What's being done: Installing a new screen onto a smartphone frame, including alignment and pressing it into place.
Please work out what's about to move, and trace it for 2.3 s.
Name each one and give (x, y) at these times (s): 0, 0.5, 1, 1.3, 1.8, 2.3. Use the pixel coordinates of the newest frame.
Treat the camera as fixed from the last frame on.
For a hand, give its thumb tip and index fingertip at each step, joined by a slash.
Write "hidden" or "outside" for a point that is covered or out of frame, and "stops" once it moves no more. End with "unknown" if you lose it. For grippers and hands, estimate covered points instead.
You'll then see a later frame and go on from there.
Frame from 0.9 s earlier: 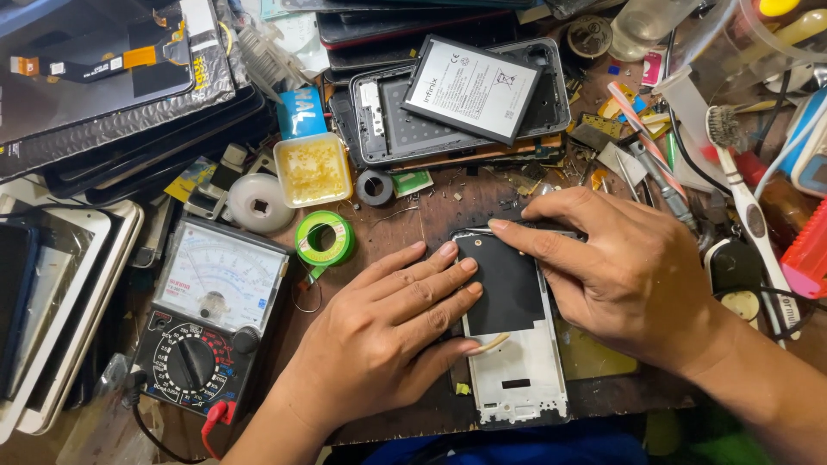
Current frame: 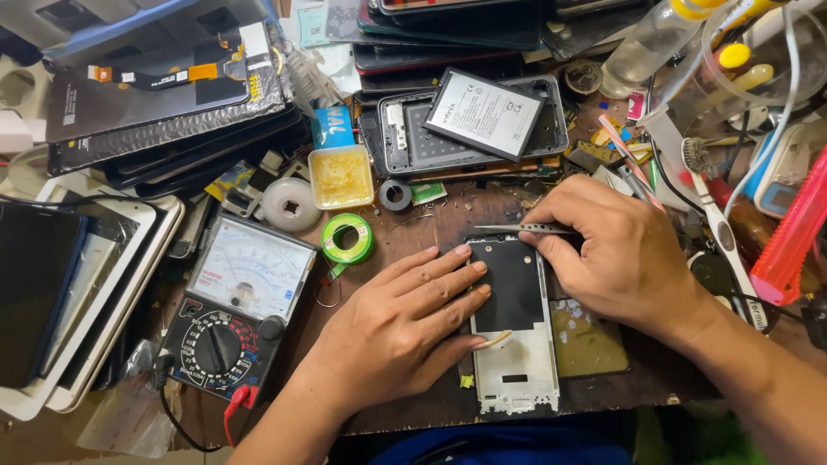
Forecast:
black and silver smartphone frame: (512, 325) (504, 302) (507, 306) (506, 308) stops
metal tweezers: (530, 229) (601, 210) (604, 252) (569, 231) (551, 270) (549, 269)
left hand: (485, 340)/(489, 292) (478, 379)/(487, 293) (462, 365)/(509, 316) (459, 349)/(504, 316) (462, 340)/(505, 318) (461, 341)/(504, 318)
right hand: (535, 231)/(531, 226) (579, 220)/(580, 205) (585, 256)/(579, 241) (603, 254)/(565, 218) (591, 300)/(524, 258) (588, 298)/(518, 258)

